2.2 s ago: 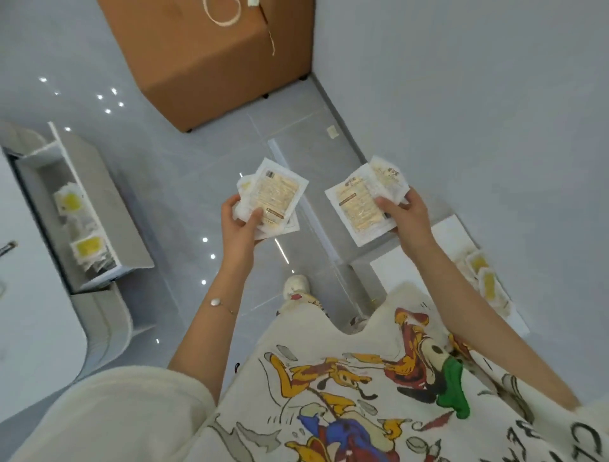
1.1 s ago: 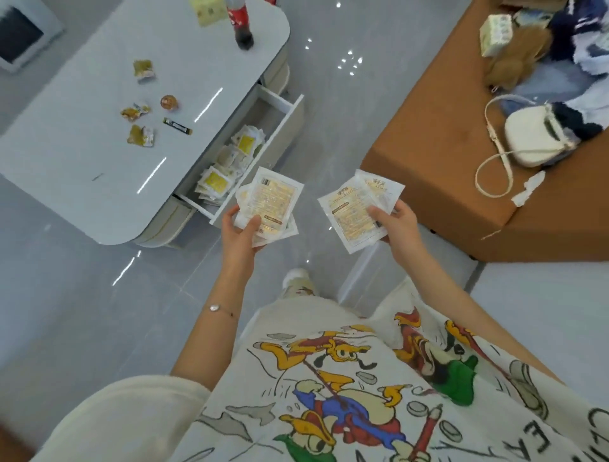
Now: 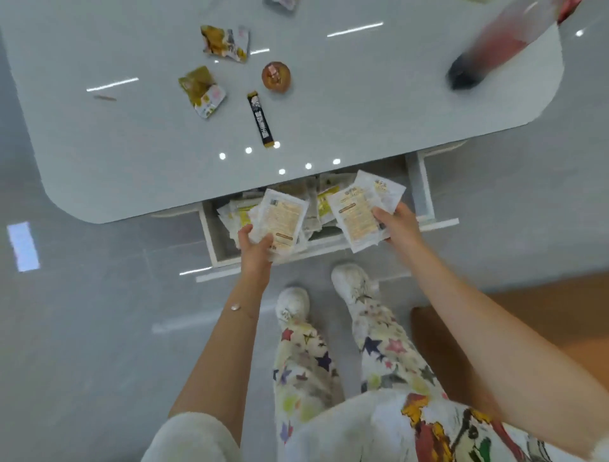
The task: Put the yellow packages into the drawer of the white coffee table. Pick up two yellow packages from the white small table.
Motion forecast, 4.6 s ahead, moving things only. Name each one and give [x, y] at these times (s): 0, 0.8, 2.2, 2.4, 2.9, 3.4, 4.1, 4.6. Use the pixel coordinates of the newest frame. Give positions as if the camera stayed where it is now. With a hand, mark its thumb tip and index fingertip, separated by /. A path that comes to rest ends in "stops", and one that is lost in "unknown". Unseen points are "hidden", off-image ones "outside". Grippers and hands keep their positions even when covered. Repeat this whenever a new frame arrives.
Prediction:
bunch of yellow-and-white packets: [280, 223] [293, 214] stops
bunch of yellow-and-white packets: [364, 209] [336, 207] stops
left hand: [271, 239]/[258, 226] [263, 214]/[249, 203] outside outside outside outside outside outside
right hand: [374, 211]/[375, 202] [336, 206]/[349, 182] unknown

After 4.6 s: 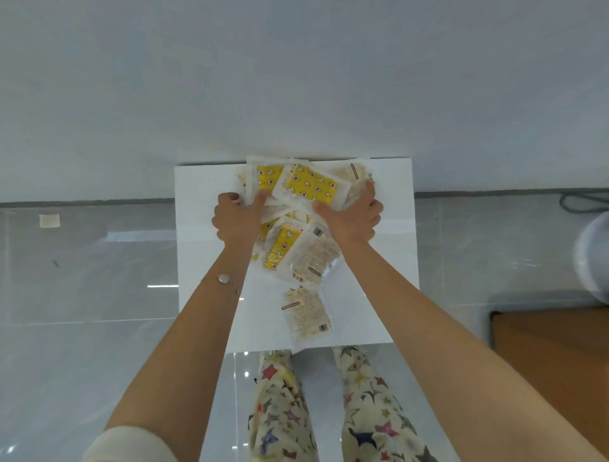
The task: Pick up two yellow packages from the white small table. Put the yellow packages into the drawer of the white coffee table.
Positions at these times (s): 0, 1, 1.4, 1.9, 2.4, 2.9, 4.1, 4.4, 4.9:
bunch of yellow-and-white packets: [266, 179] [188, 255] outside hidden hidden outside outside outside outside
bunch of yellow-and-white packets: [313, 187] [331, 235] outside hidden hidden hidden outside outside outside
left hand: [264, 189]/[238, 196] [160, 266]/[129, 256] outside unknown
right hand: [315, 200]/[369, 183] [363, 221]/[372, 196] outside/[85, 432] unknown

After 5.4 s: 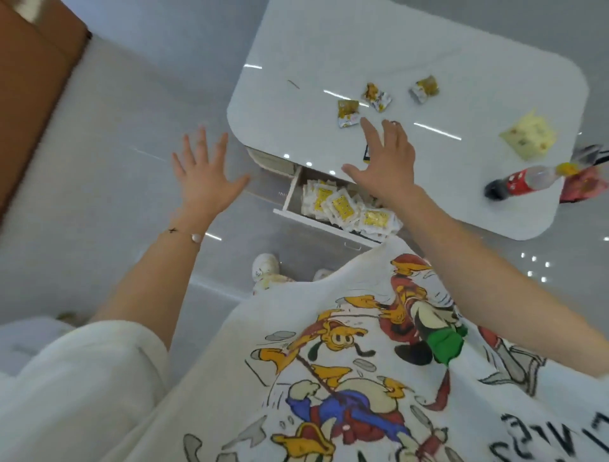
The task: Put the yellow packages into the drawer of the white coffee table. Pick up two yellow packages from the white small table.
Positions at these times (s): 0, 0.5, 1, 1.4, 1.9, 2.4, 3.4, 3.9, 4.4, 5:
left hand: [250, 173]/[221, 133] [18, 216]/outside outside outside outside outside outside outside outside outside
right hand: [345, 163]/[368, 119] [105, 157]/[87, 91] outside outside outside outside outside outside outside outside

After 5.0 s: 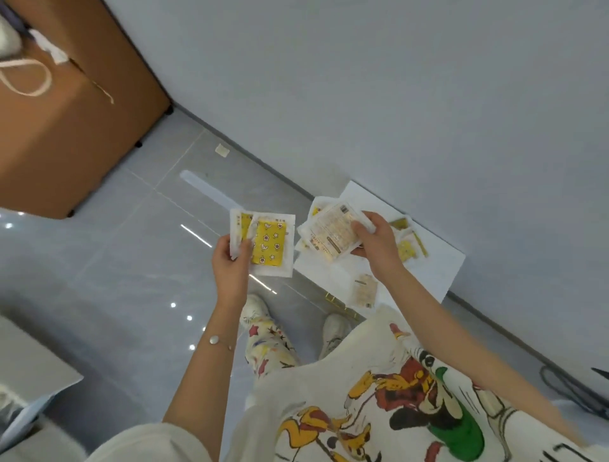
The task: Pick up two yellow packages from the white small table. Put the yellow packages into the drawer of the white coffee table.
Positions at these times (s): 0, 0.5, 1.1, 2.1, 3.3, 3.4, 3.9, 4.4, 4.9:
bunch of yellow-and-white packets: [264, 242] [42, 276] outside outside outside outside outside outside hidden
bunch of yellow-and-white packets: [332, 230] [131, 217] outside outside outside outside outside outside hidden
left hand: [248, 241]/[248, 239] [17, 283]/outside outside outside outside outside outside outside outside
right hand: [355, 223]/[355, 215] [145, 200]/[149, 189] outside outside outside outside outside outside outside

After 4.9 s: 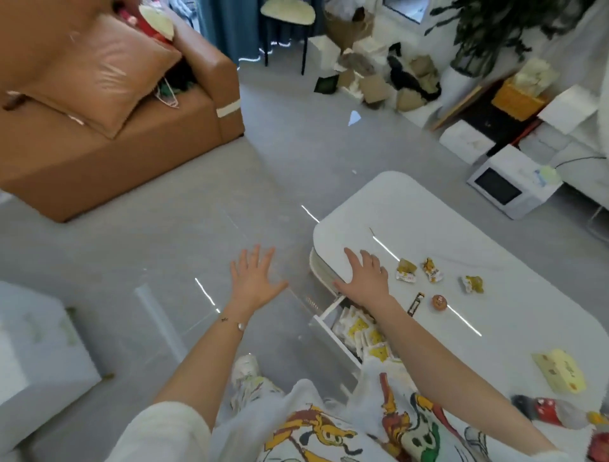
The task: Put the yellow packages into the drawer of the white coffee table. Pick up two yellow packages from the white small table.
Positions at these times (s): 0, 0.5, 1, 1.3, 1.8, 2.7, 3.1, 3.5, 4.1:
left hand: [288, 279]/[270, 244] [102, 244]/[66, 219] outside outside outside outside outside outside outside
right hand: [333, 278]/[348, 247] [157, 218]/[167, 182] [37, 187]/[31, 158] outside outside outside outside outside outside

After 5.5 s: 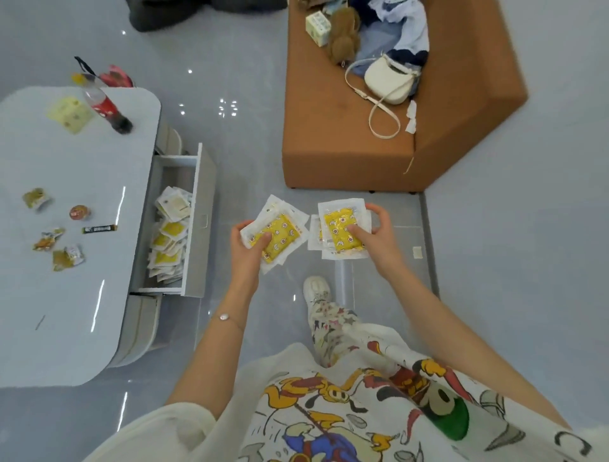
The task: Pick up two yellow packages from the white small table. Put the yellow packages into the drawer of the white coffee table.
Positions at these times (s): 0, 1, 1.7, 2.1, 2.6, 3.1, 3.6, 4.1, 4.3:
bunch of yellow-and-white packets: [276, 233] [141, 192] [165, 223] [168, 223] [165, 225] [165, 225] hidden hidden hidden
bunch of yellow-and-white packets: [341, 229] [199, 129] [183, 173] [187, 182] [185, 184] [185, 184] hidden hidden hidden
left hand: [271, 235]/[255, 225] [136, 193]/[126, 203] [165, 226]/[160, 232] [167, 227]/[161, 236] [152, 225]/[143, 236] [90, 228]/[51, 256] [106, 369]/[82, 447] outside outside
right hand: [348, 228]/[363, 209] [195, 118]/[200, 104] [183, 170]/[181, 167] [184, 182]/[185, 177] [149, 174]/[146, 169] [65, 176]/[28, 175] [58, 331]/outside outside outside

